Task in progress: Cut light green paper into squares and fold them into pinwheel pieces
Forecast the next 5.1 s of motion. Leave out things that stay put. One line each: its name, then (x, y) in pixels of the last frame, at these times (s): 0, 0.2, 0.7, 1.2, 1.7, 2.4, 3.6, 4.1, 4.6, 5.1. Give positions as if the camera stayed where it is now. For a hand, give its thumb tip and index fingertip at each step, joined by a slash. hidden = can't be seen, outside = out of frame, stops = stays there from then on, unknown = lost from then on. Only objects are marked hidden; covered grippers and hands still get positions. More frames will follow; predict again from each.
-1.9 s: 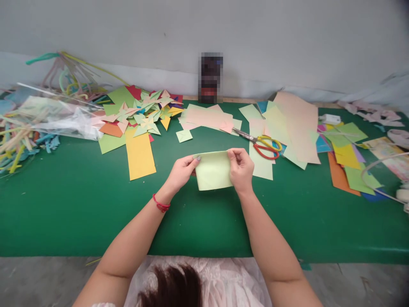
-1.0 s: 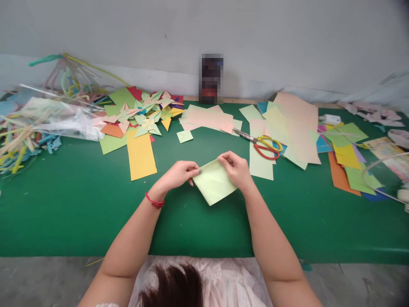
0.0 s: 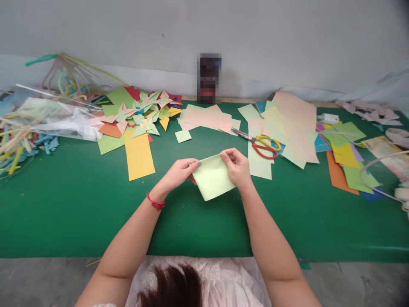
creased light green paper sheet: (213, 177) (209, 176) (212, 171) (212, 167) (214, 164) (215, 162) (207, 169) (205, 170) (200, 193) (207, 158)
left hand: (203, 163)/(204, 169) (203, 161)/(208, 164) (206, 169)/(208, 169) (206, 163)/(205, 170) (203, 160)/(199, 170) (203, 160)/(194, 176) (200, 156)/(197, 160) (190, 151)/(186, 165) (203, 164)/(194, 173) (187, 147)/(200, 155)
right hand: (223, 154)/(222, 157) (221, 154)/(219, 157) (226, 152)/(224, 155) (230, 151)/(227, 154) (233, 150)/(230, 152) (236, 149)/(233, 150) (223, 154)/(221, 156) (220, 154)/(218, 156) (210, 172)/(210, 172) (221, 153)/(227, 161)

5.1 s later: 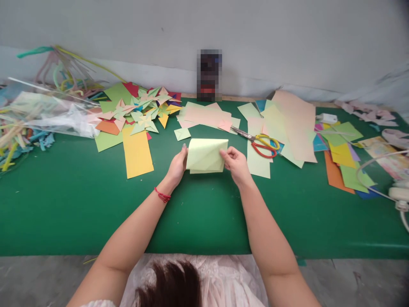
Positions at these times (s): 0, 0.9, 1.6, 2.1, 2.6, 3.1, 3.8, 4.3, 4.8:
creased light green paper sheet: (206, 156) (205, 153) (212, 147) (202, 149) (194, 148) (215, 143) stops
left hand: (187, 145)/(199, 153) (197, 158)/(198, 152) (199, 155)/(205, 151) (199, 154)/(202, 156) (196, 153)/(197, 151) (203, 160)/(203, 154) (195, 152)/(195, 158) (193, 149)/(194, 155) (203, 156)/(202, 153)
right hand: (221, 151)/(227, 159) (221, 151)/(221, 145) (229, 146)/(228, 142) (224, 149)/(217, 144) (214, 157)/(208, 145) (222, 148)/(220, 153) (217, 152)/(218, 152) (220, 150)/(217, 152) (208, 158)/(207, 163)

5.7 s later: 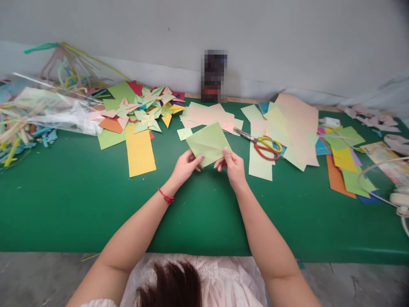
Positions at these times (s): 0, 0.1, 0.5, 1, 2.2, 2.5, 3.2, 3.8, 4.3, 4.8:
creased light green paper sheet: (209, 144) (208, 144) (208, 145) (209, 146) (209, 147) (206, 148) (211, 149) (202, 146) (218, 142) (207, 149)
left hand: (205, 156)/(204, 156) (209, 159)/(208, 161) (212, 161)/(210, 167) (206, 156)/(210, 166) (204, 155)/(203, 165) (190, 147)/(193, 150) (190, 148)/(197, 152) (183, 145)/(189, 148) (199, 154)/(193, 138) (201, 157)/(203, 150)
right hand: (226, 150)/(220, 162) (225, 150)/(218, 162) (225, 149)/(219, 162) (225, 149)/(219, 163) (204, 162)/(209, 177) (203, 164)/(211, 180) (199, 164)/(198, 173) (201, 164)/(200, 170) (215, 155)/(216, 156) (211, 159)/(205, 164)

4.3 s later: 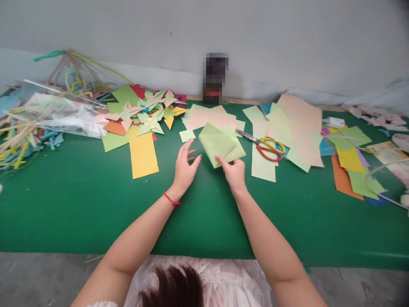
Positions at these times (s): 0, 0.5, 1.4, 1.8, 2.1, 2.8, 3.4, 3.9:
creased light green paper sheet: (220, 144) (210, 151) (213, 146) (212, 145) (211, 146) (217, 126) (203, 88) (227, 111)
scissors with red and yellow handles: (261, 143) (261, 143) (261, 143) (261, 143) (260, 142) (241, 148) (222, 155) (226, 155)
left hand: (202, 156)/(195, 140) (204, 159)/(205, 151) (194, 154)/(194, 150) (193, 150)/(193, 158) (193, 151)/(192, 161) (197, 132)/(194, 144) (179, 103)/(178, 118) (203, 123)/(198, 138)
right hand: (217, 157)/(218, 157) (213, 161)/(208, 165) (234, 150)/(234, 151) (247, 148)/(248, 142) (275, 153)/(273, 142) unknown

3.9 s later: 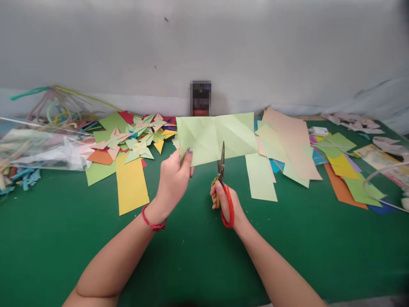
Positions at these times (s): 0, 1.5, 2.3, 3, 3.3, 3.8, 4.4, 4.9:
creased light green paper sheet: (216, 138) (218, 140) (218, 140) (215, 138) (215, 139) (221, 158) (220, 157) (218, 156)
left hand: (193, 151)/(189, 168) (195, 151)/(189, 166) (195, 151)/(188, 166) (193, 152)/(189, 164) (190, 157)/(187, 168) (195, 178)/(184, 194) (196, 178)/(181, 188) (194, 175)/(178, 183)
right hand: (215, 182)/(212, 195) (216, 182)/(214, 196) (215, 182)/(216, 198) (215, 181)/(216, 194) (220, 186)/(209, 186) (214, 184)/(210, 193) (216, 185)/(212, 195) (216, 184)/(216, 197)

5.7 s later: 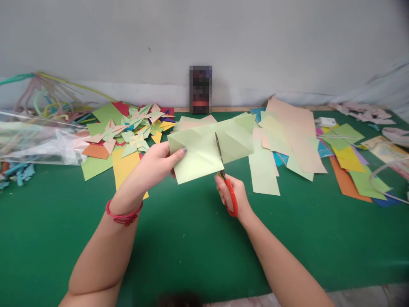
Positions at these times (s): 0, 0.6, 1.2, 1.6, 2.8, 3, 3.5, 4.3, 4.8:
creased light green paper sheet: (214, 148) (218, 156) (217, 158) (217, 158) (215, 156) (216, 157) (215, 157) (205, 158) (205, 158)
left hand: (189, 151)/(182, 162) (190, 160)/(179, 174) (192, 162)/(180, 175) (192, 162)/(177, 173) (190, 160)/(180, 172) (189, 160)/(181, 171) (191, 161)/(179, 172) (188, 160)/(173, 171) (187, 160)/(175, 171)
right hand: (215, 178)/(221, 189) (215, 180)/(213, 187) (215, 178)/(217, 192) (216, 180)/(215, 190) (215, 181)/(221, 193) (217, 179)/(220, 192) (215, 181)/(221, 193) (217, 180)/(224, 194) (217, 180)/(217, 190)

